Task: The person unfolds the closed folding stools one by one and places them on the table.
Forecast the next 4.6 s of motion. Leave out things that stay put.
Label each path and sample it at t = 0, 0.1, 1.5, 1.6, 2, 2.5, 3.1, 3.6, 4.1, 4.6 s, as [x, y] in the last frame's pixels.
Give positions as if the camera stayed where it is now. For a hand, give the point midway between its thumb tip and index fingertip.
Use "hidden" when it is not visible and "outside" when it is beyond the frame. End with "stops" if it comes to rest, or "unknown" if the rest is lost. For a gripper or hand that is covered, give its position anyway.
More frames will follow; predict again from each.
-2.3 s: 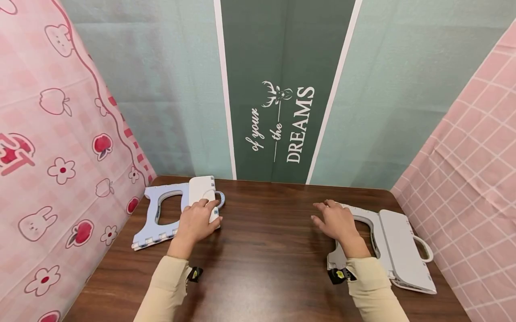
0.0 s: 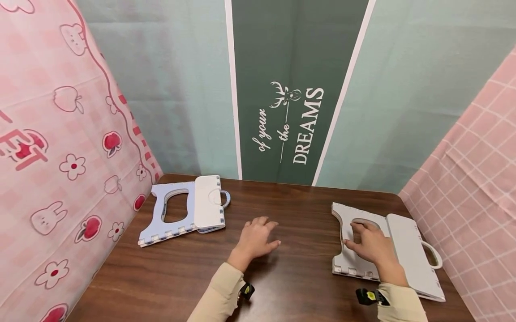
left hand: [284, 235] [285, 235] [322, 248] [324, 249] [332, 251] [341, 251] [349, 253] [351, 257] [351, 260] [352, 265]
right hand: [356, 236] [357, 237] [381, 244] [383, 245] [390, 246] [401, 249] [415, 253] [425, 253] [436, 264] [434, 269]

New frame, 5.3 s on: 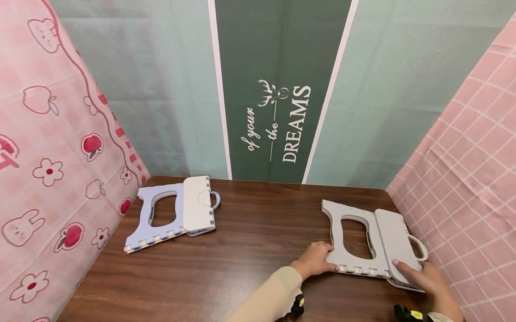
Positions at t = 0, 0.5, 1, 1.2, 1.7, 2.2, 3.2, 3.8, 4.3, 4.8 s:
gray folding stool: [374, 243] [374, 244] [374, 243] [375, 243] [374, 237] [374, 235] [375, 227] [374, 224] [372, 221] [370, 218]
left hand: [343, 261] [343, 261] [342, 261] [341, 261] [339, 259] [339, 260] [338, 257] [337, 256] stops
right hand: [417, 264] [415, 280] [416, 280] [416, 279] [420, 267] [429, 264] [430, 255] [425, 250] [424, 246] [421, 240]

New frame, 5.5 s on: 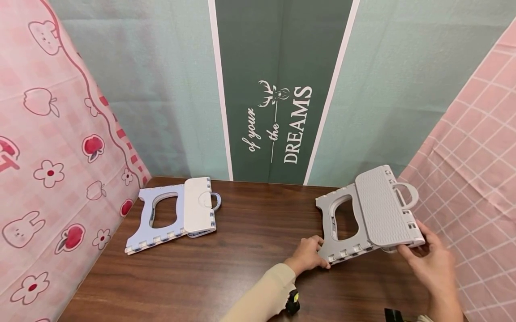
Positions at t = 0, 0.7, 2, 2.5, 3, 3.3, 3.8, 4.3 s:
gray folding stool: [367, 216] [361, 213] [344, 206] [340, 204] stops
right hand: [418, 236] [408, 229] [378, 217] [371, 212] [369, 210] stops

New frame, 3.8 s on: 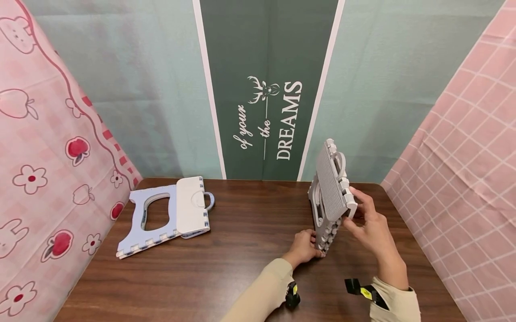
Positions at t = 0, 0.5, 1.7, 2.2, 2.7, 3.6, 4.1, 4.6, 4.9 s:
left hand: [328, 249] [325, 245] [333, 233] [333, 234] [333, 235] stops
right hand: [358, 206] [358, 207] [358, 206] [359, 209] [354, 221] [341, 231] [338, 236] stops

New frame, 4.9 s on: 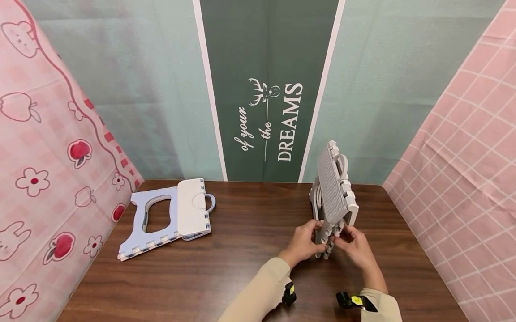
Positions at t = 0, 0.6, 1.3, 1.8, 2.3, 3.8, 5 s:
left hand: [331, 238] [329, 239] [329, 238] [327, 238] [326, 239] [320, 233] [327, 230]
right hand: [341, 237] [350, 238] [357, 238] [359, 238] [363, 239] [372, 237] [377, 234]

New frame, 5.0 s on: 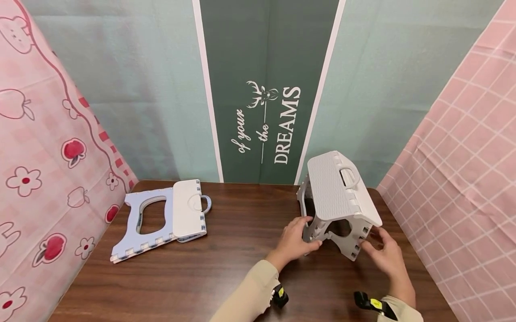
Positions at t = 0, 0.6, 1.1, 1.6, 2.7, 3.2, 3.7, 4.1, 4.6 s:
left hand: [323, 232] [314, 232] [321, 219] [336, 215] [344, 214] [344, 214] [345, 214] [345, 214] [338, 215]
right hand: [372, 236] [385, 233] [389, 221] [376, 208] [365, 207] [365, 209] [364, 211] [365, 211] [358, 213]

